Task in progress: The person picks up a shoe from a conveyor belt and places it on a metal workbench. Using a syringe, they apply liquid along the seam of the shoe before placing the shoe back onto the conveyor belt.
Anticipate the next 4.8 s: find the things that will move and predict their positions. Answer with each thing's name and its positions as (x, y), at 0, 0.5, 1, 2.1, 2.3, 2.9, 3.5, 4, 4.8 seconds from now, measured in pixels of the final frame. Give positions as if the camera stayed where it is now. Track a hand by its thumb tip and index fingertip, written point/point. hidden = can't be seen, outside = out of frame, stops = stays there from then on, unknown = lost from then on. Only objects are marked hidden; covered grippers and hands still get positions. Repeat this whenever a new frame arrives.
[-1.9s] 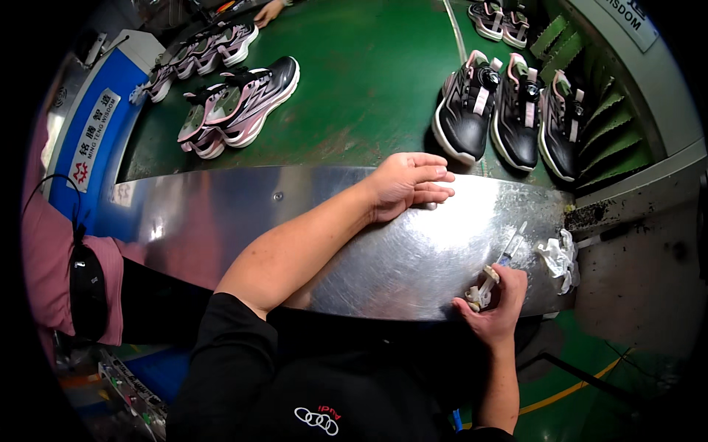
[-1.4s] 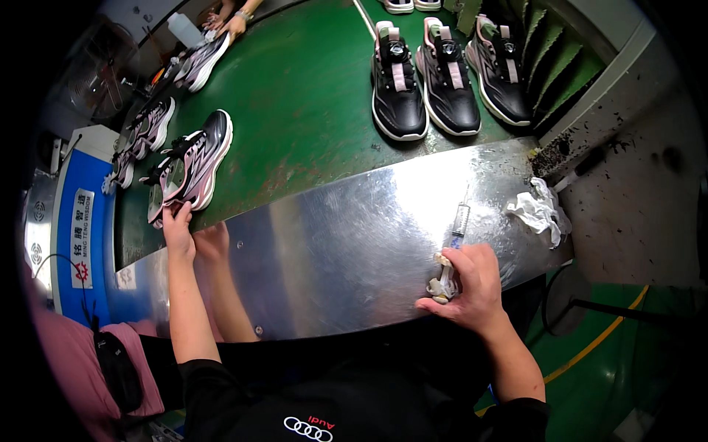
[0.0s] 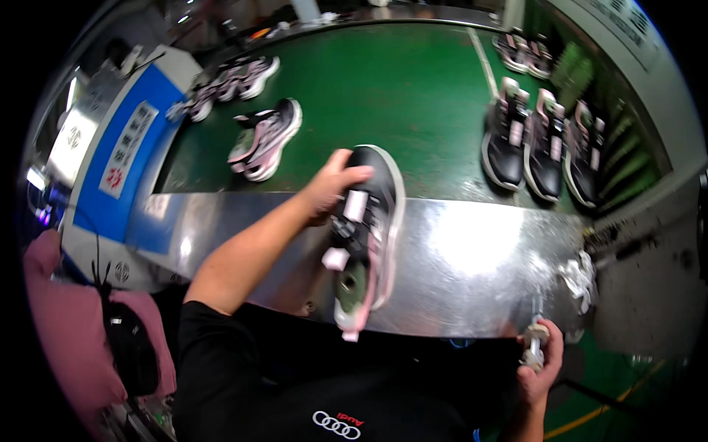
clear syringe with taped plunger: (537, 329) (515, 306) (461, 314) (458, 308) (455, 309) (450, 331) (446, 359) (442, 353) (417, 337)
black and pink sneaker: (367, 234) (354, 262) (328, 273) (341, 249) (349, 244) (365, 242) (368, 255) (357, 267) (322, 290)
left hand: (364, 169)/(360, 161) (358, 252)/(370, 193) (370, 297)/(378, 225) (345, 256)/(358, 195) (338, 238)/(353, 183) (327, 198)/(362, 172) (324, 177)/(357, 173) (311, 191)/(332, 185) (254, 283)/(264, 278)
right hand: (521, 371)/(538, 318) (523, 350)/(533, 314) (574, 388)/(484, 327) (532, 401)/(476, 314) (522, 402)/(469, 317) (500, 412)/(456, 339) (488, 431)/(454, 369) (468, 422)/(445, 360) (421, 410)/(417, 345)

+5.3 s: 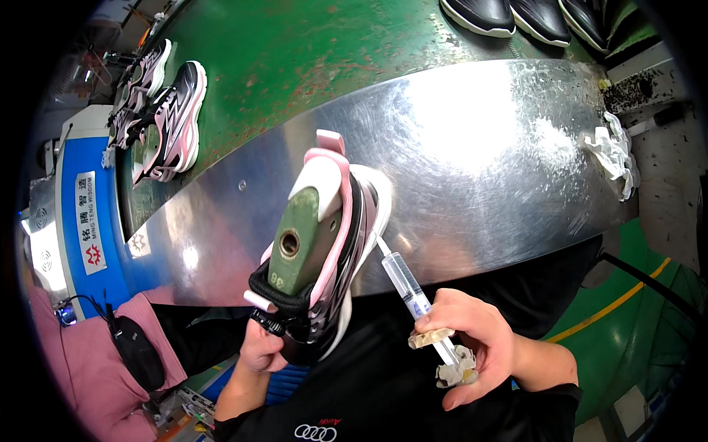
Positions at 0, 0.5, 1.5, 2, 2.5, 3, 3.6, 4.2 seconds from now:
clear syringe with taped plunger: (418, 307) (427, 371) (530, 393) (509, 365) (511, 352) (552, 245) (545, 185) (542, 199)
black and pink sneaker: (321, 252) (315, 252) (382, 237) (386, 213) (391, 202) (331, 247) outside outside
black and pink sneaker: (178, 122) (178, 122) (178, 122) (178, 122) (178, 122) (178, 122) (178, 122) (193, 93)
left hand: (282, 343)/(292, 284) (321, 362)/(350, 297) (448, 303)/(466, 279) (462, 288)/(489, 262) (471, 283)/(503, 254) (343, 346)/(379, 286) (402, 68)/(402, 60) (214, 113)/(181, 104)
right hand: (438, 404)/(418, 325) outside/(427, 384) outside/(508, 436) (467, 415)/(480, 393) (466, 391)/(483, 373) (500, 302)/(545, 253) (501, 236)/(541, 177) (495, 236)/(535, 183)

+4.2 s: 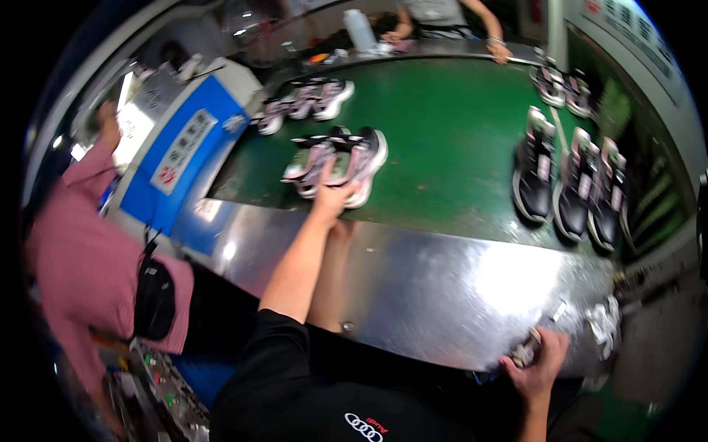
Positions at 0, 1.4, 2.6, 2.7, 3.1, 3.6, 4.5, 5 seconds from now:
clear syringe with taped plunger: (537, 340) (550, 368) (481, 334) (482, 334) (484, 331) (493, 337) (482, 359) (475, 385)
black and pink sneaker: (356, 166) (429, 280) (380, 299) (381, 297) (385, 290) (402, 282) (416, 272) (418, 282)
left hand: (357, 188)/(335, 161) (415, 228)/(423, 198) (413, 325)/(425, 259) (413, 323)/(424, 258) (408, 314)/(419, 248) (397, 290)/(414, 235) (389, 239)/(419, 210) (375, 221)/(415, 217)
right hand: (499, 357)/(536, 330) (526, 415)/(554, 357) (562, 399)/(496, 337) (559, 403)/(496, 337) (552, 410)/(496, 338) (542, 423)/(502, 343) (511, 433)/(484, 367) outside/(480, 395)

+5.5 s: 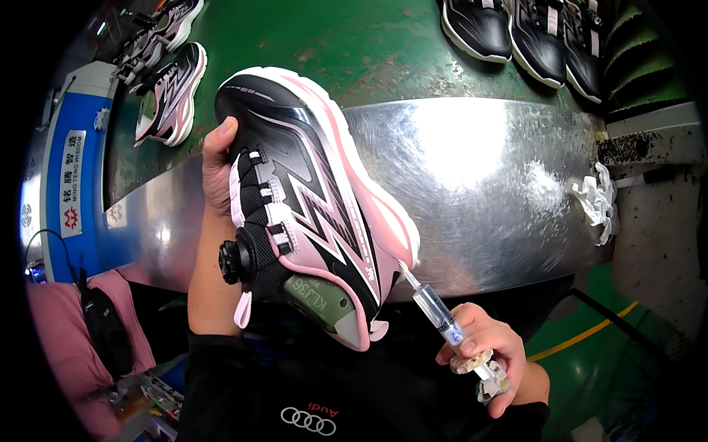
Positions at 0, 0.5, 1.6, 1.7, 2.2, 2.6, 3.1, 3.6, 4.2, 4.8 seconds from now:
clear syringe with taped plunger: (451, 331) (438, 315) (417, 327) (416, 335) (460, 418) (500, 430) (493, 410) (482, 386) (510, 403) (527, 228)
black and pink sneaker: (312, 210) (287, 228) (325, 256) (322, 256) (341, 270) (379, 253) (395, 244) (395, 223) (393, 220) (354, 170)
left hand: (221, 118)/(266, 96) (195, 183)/(216, 161) (286, 359)/(305, 292) (302, 365)/(325, 297) (360, 366)/(395, 327) (417, 339)/(448, 318) (451, 318)/(470, 292) (456, 316)/(484, 294) (447, 317)/(475, 299) (314, 272)/(347, 204)
right hand: (489, 420)/(457, 350) (464, 403)/(441, 332) (421, 421)/(413, 344) (426, 434)/(416, 357) outside outside outside/(469, 433) (437, 417)/(456, 405) (440, 431)/(482, 424) (476, 275)/(519, 227)

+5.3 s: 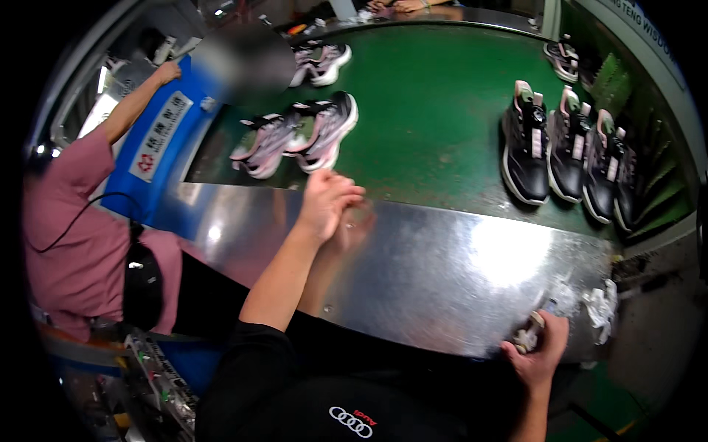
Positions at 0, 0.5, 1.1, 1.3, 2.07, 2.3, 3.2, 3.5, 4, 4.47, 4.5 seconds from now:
clear syringe with taped plunger: (538, 320) (534, 323) (543, 328) (550, 333) (545, 327) (518, 336) (488, 325) (491, 322) (487, 328) (477, 336) (477, 336)
black and pink sneaker: (325, 133) (338, 127) (358, 232) (352, 225) (417, 276) (412, 284) (397, 287) (401, 277) (403, 262) (403, 256) (403, 256)
left hand: (350, 183)/(343, 176) (327, 142)/(311, 126) (302, 237)/(303, 202) (332, 170)/(342, 166) (395, 243)/(416, 193) (401, 278)/(419, 217) (399, 292)/(418, 229) (391, 272)/(410, 213) (379, 239)/(406, 190) (374, 213)/(406, 182) (374, 212)/(405, 182)
right hand: (501, 343)/(538, 315) (498, 339)/(536, 312) (501, 354)/(539, 322) (517, 354)/(557, 319) (564, 424)/(557, 329) (585, 420)/(533, 346) (555, 429)/(500, 335) (545, 425)/(502, 335) (520, 426)/(494, 336) (503, 422)/(482, 344) (502, 422)/(482, 345)

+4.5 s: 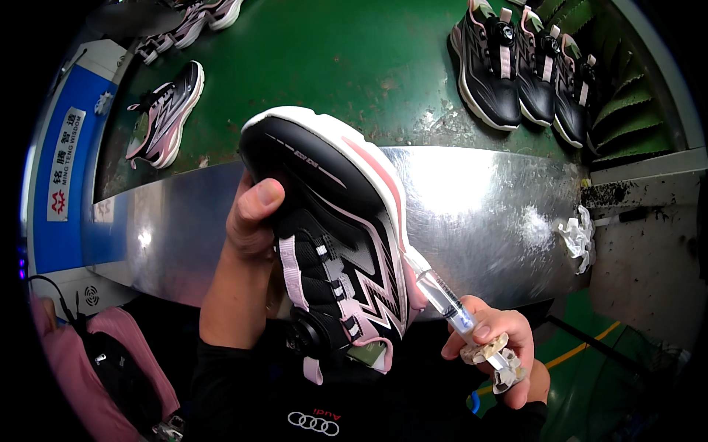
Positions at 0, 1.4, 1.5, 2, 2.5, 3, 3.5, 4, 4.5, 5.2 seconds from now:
clear syringe with taped plunger: (462, 322) (449, 351) (447, 345) (427, 325) (419, 335) (420, 364) (469, 415) (510, 419) (502, 410) (486, 390)
black and pink sneaker: (333, 239) (330, 243) (322, 246) (285, 256) (304, 277) (325, 270) (352, 288) (392, 276) (406, 276) (412, 258)
left hand: (271, 186)/(313, 125) (258, 139)/(293, 128) (248, 148)/(278, 135) (207, 236)/(218, 219) (243, 332)/(252, 288) (305, 378)/(325, 316) (368, 379)/(404, 336) (430, 348)/(453, 328) (456, 335)/(470, 308) (468, 330)/(491, 302)
right hand: (515, 414)/(473, 336) (474, 424)/(453, 365) (468, 421)/(450, 362) (438, 405)/(433, 341) (425, 414)/(421, 352) outside/(425, 381) outside/(471, 441) outside outside/(486, 432) (439, 423)/(466, 406)

